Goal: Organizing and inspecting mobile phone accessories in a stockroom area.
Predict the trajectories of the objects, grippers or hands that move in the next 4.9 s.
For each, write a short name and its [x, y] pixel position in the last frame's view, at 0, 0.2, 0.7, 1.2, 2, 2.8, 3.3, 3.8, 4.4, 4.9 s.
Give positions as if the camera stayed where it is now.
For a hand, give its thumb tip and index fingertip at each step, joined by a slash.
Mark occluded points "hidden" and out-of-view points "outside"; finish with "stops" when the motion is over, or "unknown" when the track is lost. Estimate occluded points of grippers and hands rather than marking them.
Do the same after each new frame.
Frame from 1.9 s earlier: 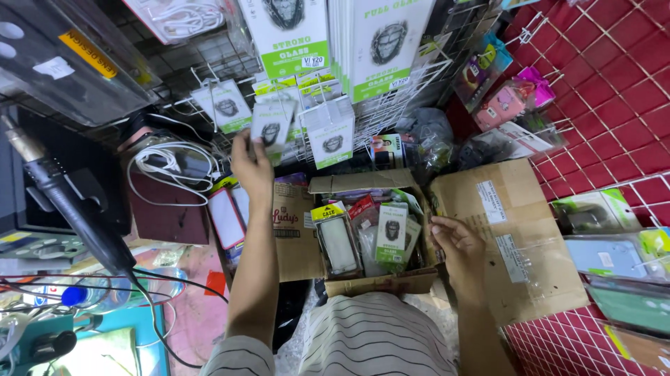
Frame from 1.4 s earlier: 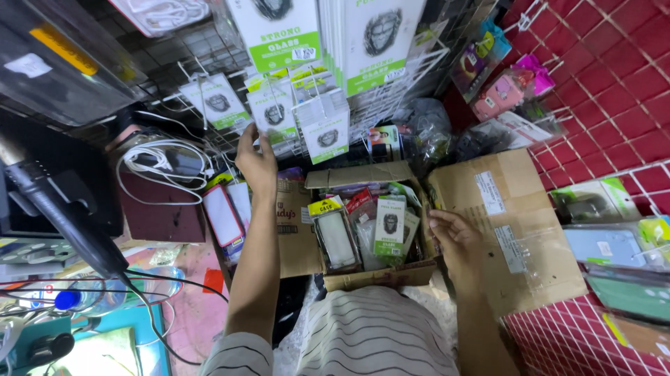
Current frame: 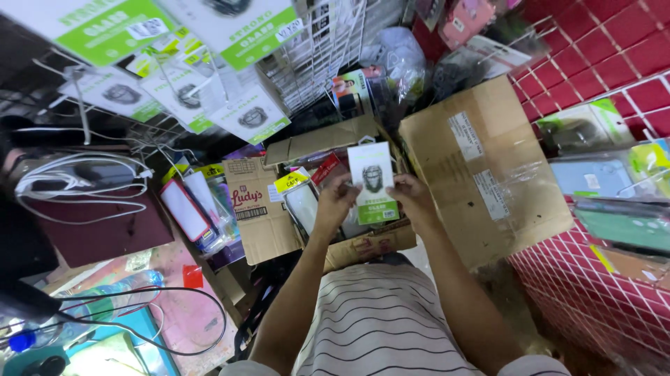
white and green screen protector pack: [373, 182] [375, 170] [361, 172] [349, 186] [352, 195] [181, 169] [138, 151] [180, 114] [195, 100] [188, 95]
left hand: [360, 188]/[356, 177] [357, 173]/[356, 159] [343, 164]/[347, 147] [361, 174]/[371, 156] [333, 193]/[334, 180] [182, 167]/[176, 158] [151, 155]/[138, 143] [182, 118]/[174, 115] [202, 108]/[194, 113] [240, 163]/[240, 163]
right hand: [388, 189]/[389, 184] [393, 182]/[395, 173] [383, 193]/[387, 167] [331, 245]/[334, 215] [387, 206]/[384, 189] [407, 204]/[404, 186] [413, 207]/[408, 191] [409, 210]/[405, 194] [411, 214]/[407, 197] [408, 199]/[405, 186]

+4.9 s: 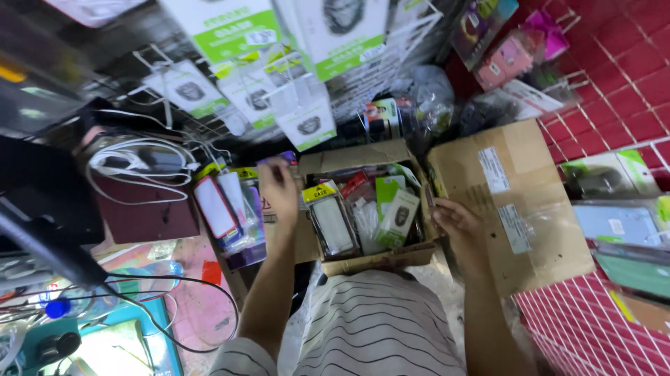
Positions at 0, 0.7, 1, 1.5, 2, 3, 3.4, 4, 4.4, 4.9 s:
white and green screen protector pack: [399, 218] [400, 209] [398, 207] [411, 184] [422, 171] [428, 177] [408, 183] [400, 179] [415, 180] [308, 178]
left hand: [282, 164]/[282, 164] [389, 219]/[386, 204] [386, 215]/[381, 200] [392, 187]/[388, 173] [397, 171]/[397, 157] [399, 177]/[398, 166] [388, 170]/[394, 159] [381, 176]/[409, 164] [396, 184]/[393, 169] [294, 179]/[287, 168]
right hand: [437, 214]/[435, 202] [398, 216]/[396, 215] [400, 217]/[405, 209] [425, 187]/[425, 171] [443, 182]/[448, 159] [443, 191]/[444, 176] [448, 203]/[439, 189] [452, 195]/[444, 184] [430, 198]/[430, 185] [440, 202]/[433, 189]

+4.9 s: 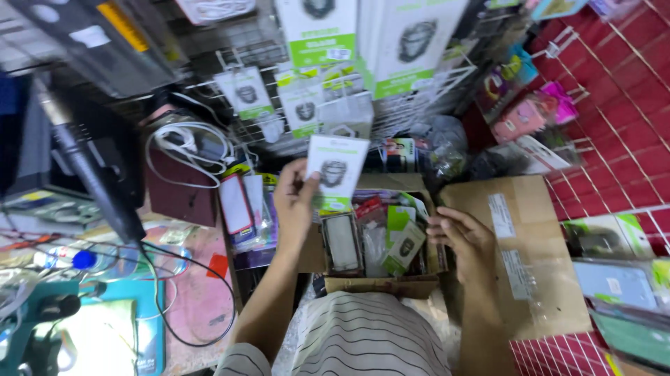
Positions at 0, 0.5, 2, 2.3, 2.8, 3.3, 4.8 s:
white and green screen protector pack: [333, 173] [284, 146] [305, 107] stops
white and green screen protector pack: [405, 248] [405, 248] [405, 248] [405, 248] [405, 248] [408, 240] [427, 205]
left hand: [318, 175]/[313, 164] [271, 150]/[267, 140] [290, 116]/[284, 117] [298, 118]/[292, 120] [352, 213]/[352, 209] [398, 248]/[397, 234] [426, 209]/[440, 201]
right hand: [445, 221]/[440, 209] [443, 224]/[438, 212] [455, 237]/[451, 226] [456, 239]/[452, 227] [440, 233]/[440, 226] [405, 245]/[402, 245] [414, 246]/[422, 221]

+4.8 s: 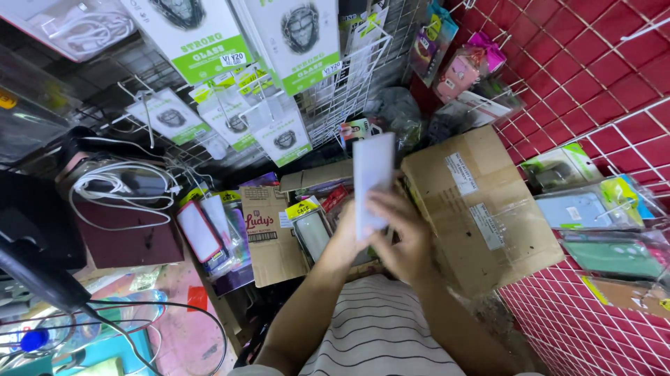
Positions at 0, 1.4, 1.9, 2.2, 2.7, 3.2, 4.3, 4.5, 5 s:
white and green screen protector pack: [373, 185] [260, 174] [217, 156] [226, 135] [230, 123] [235, 125] stops
white and green screen protector pack: hidden [377, 233] [377, 233] [377, 233] [377, 233] [377, 233] [385, 220] stops
left hand: [378, 188]/[390, 177] [255, 183]/[250, 173] [214, 172]/[204, 158] [220, 147]/[211, 138] [226, 136]/[221, 135] [237, 139]/[232, 140] [378, 231]/[373, 217] [379, 231]/[372, 222] [373, 227]/[369, 220]
right hand: [368, 228]/[368, 202] [409, 205]/[407, 190] [407, 207]/[404, 193] [412, 209]/[409, 195] [415, 213]/[414, 199] [414, 220]/[411, 207] [384, 231]/[380, 226] [384, 235]/[383, 237] [394, 223]/[396, 217]

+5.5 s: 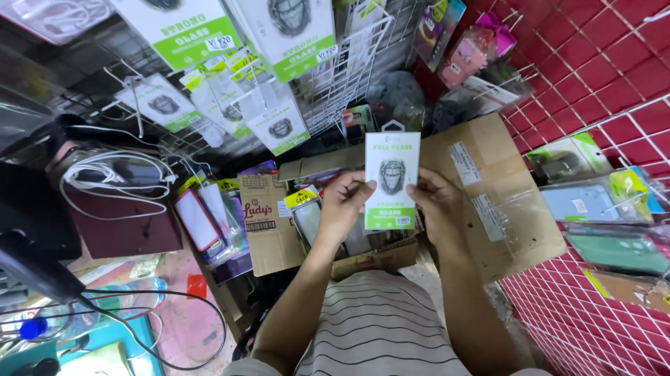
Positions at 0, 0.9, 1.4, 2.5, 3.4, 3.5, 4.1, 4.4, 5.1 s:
white and green screen protector pack: [392, 180] [398, 179] [391, 184] [202, 142] [223, 119] [228, 120] [224, 120] [232, 121] [229, 116]
left hand: [373, 185]/[375, 178] [378, 177]/[383, 168] [372, 191]/[371, 177] [201, 152]/[192, 140] [219, 133]/[215, 133] [224, 135]/[221, 137] [221, 138]/[216, 137] [229, 137]/[224, 139] [252, 169]/[250, 170]
right hand: [408, 187]/[411, 168] [414, 213]/[423, 189] [415, 200]/[417, 183] [436, 202]/[432, 191] [449, 212]/[447, 198] [448, 214]/[446, 200] [453, 218]/[450, 204] [453, 219]/[450, 205] [436, 212]/[432, 202]

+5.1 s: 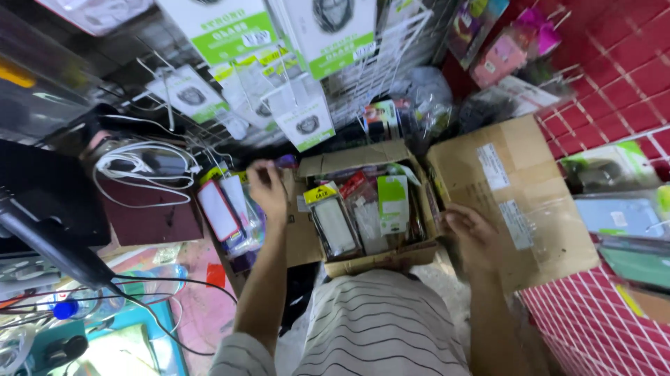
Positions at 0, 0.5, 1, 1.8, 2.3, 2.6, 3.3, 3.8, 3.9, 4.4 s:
lime green and white accessory pack: [393, 204] [393, 204] [393, 204] [395, 212] [438, 213] [430, 211] [407, 215] stops
phone case pack with yellow header: [331, 220] [327, 229] [338, 229] [345, 225] [345, 228] [345, 228] [346, 229] [347, 230] [345, 229] [354, 225]
clear pouch with red header: [363, 209] [357, 215] [366, 212] [370, 204] [400, 212] [400, 210] hidden hidden hidden hidden
left hand: [269, 164]/[267, 165] [326, 233]/[302, 218] [343, 227]/[319, 212] [367, 216]/[363, 218] [386, 212]/[381, 205] [394, 214]/[390, 211] [346, 232]/[325, 213] [343, 238]/[327, 225] [341, 237]/[327, 225] [347, 235]/[341, 224]
right hand: [453, 216]/[450, 206] [363, 239]/[362, 223] [370, 239]/[375, 208] [399, 221]/[410, 219] [448, 219]/[457, 218] [441, 215]/[450, 213] [387, 237]/[404, 213] [359, 242]/[365, 233] [355, 240]/[365, 228] [366, 233]/[371, 229]

